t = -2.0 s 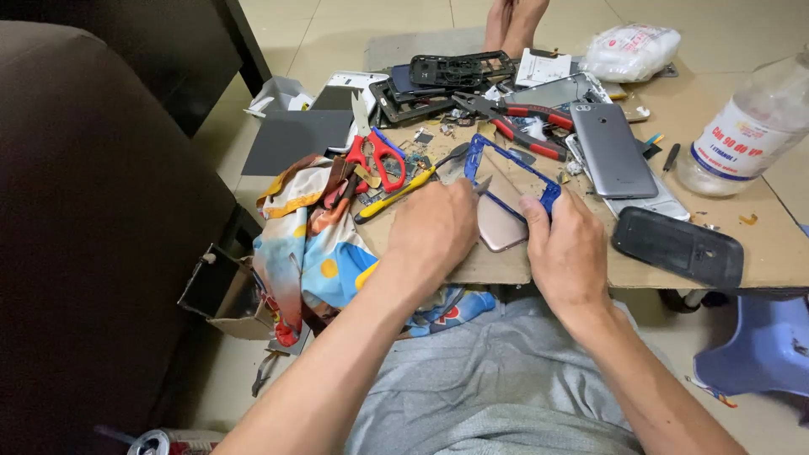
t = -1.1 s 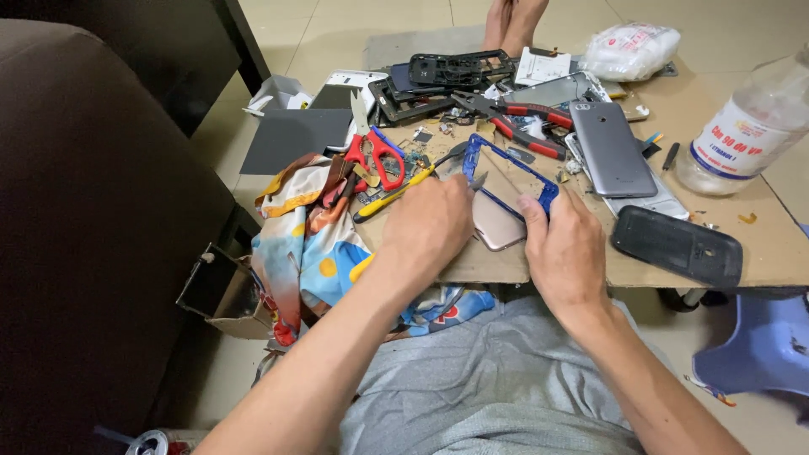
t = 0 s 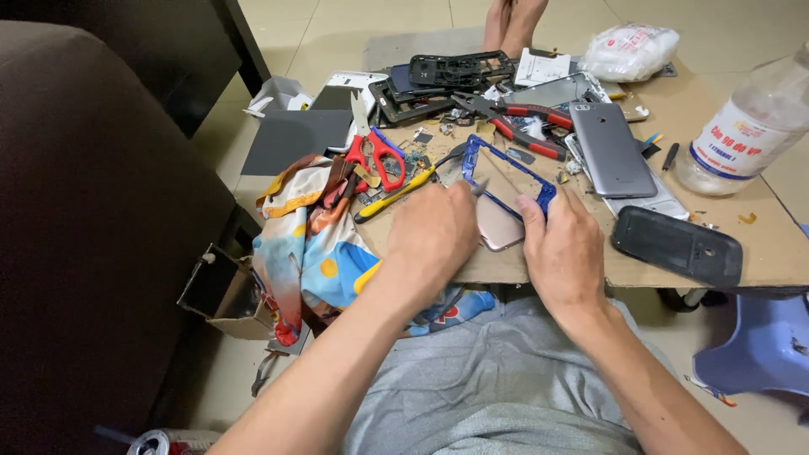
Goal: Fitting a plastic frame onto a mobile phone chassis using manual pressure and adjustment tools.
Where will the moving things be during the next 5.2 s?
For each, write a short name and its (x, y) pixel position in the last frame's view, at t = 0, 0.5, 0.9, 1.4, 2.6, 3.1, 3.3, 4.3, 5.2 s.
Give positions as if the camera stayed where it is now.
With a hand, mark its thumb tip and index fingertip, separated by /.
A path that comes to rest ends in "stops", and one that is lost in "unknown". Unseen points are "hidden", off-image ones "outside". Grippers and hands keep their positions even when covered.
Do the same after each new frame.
yellow-handled knife: (420, 235) (413, 231) (409, 223) (411, 218) (409, 239) (364, 196) (385, 175) (418, 159) (417, 161)
left hand: (462, 203)/(455, 207) (460, 204)/(450, 209) (450, 193)/(446, 202) (454, 196)/(448, 203) (431, 186)/(445, 182) (425, 170)/(438, 178) (445, 161)/(467, 181) (464, 171)/(478, 194) (460, 169)/(477, 188)

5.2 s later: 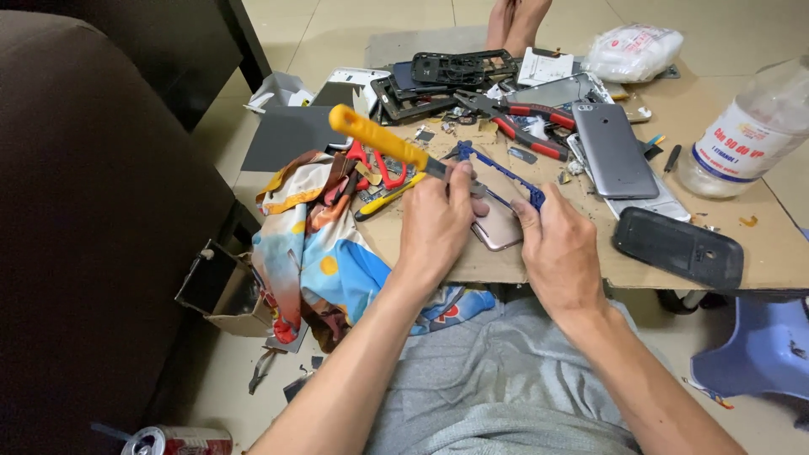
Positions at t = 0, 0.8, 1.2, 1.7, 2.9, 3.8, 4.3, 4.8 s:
yellow-handled knife: (420, 159) (425, 148) (432, 149) (427, 153) (436, 157) (421, 164) (434, 172) (436, 176)
left hand: (463, 167)/(480, 187) (476, 181)/(477, 194) (478, 183)/(483, 194) (476, 182)/(481, 182) (487, 187)/(490, 183) (475, 185)/(480, 179) (481, 188)/(484, 183) (480, 190)/(485, 187)
right hand: (519, 193)/(525, 210) (525, 205)/(529, 198) stops

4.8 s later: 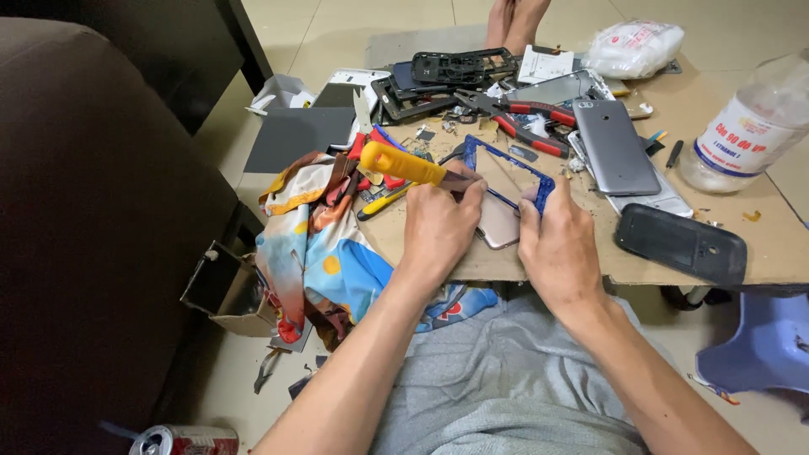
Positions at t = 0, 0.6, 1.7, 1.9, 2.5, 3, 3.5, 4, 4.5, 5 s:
yellow-handled knife: (435, 173) (431, 171) (438, 175) (436, 172) (441, 179) (434, 171) (438, 177) (434, 176) (439, 180) (446, 188)

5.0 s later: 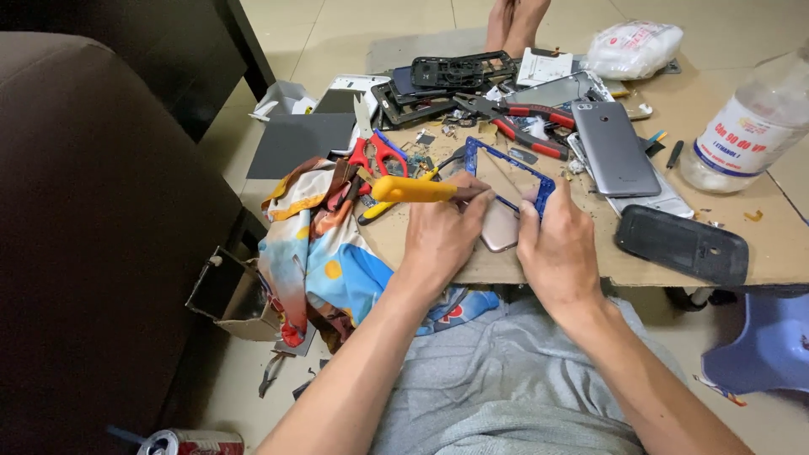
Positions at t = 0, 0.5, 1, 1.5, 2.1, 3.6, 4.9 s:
yellow-handled knife: (445, 192) (443, 189) (445, 191) (436, 184) stops

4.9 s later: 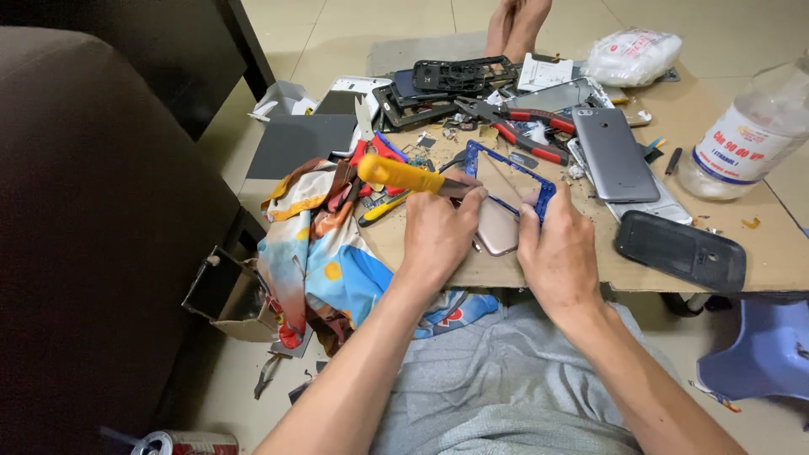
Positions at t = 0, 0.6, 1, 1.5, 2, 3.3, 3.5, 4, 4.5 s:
yellow-handled knife: (434, 182) (432, 176) (429, 137) (388, 130) (391, 163) stops
metal tweezers: (475, 244) (475, 244) (475, 244) (475, 244) (475, 244) (461, 205) hidden hidden hidden
left hand: (479, 193)/(484, 187) (481, 190)/(485, 187) (478, 171)/(478, 199) (445, 163)/(443, 190) (415, 190)/(389, 196) (478, 201)/(478, 198) stops

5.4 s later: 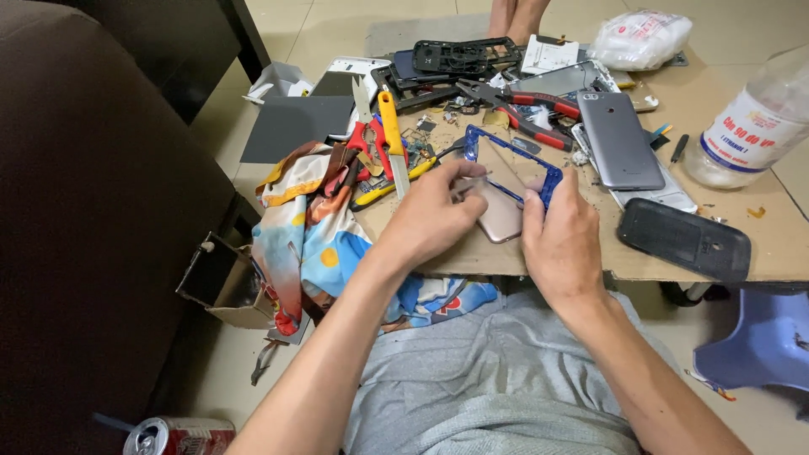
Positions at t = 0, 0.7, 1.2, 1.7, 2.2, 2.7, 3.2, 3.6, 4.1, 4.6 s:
metal tweezers: (465, 187) (467, 161) (466, 163) (468, 164) (466, 163) (466, 163) (469, 162) stops
left hand: (477, 202)/(484, 173) (483, 159)/(478, 170) (480, 161)/(479, 168) (482, 162)/(482, 171) (477, 156)/(480, 163) (475, 160)/(479, 168) (481, 159)/(484, 167) (480, 162)/(485, 171) (483, 162)/(484, 169) (488, 162)/(489, 170)

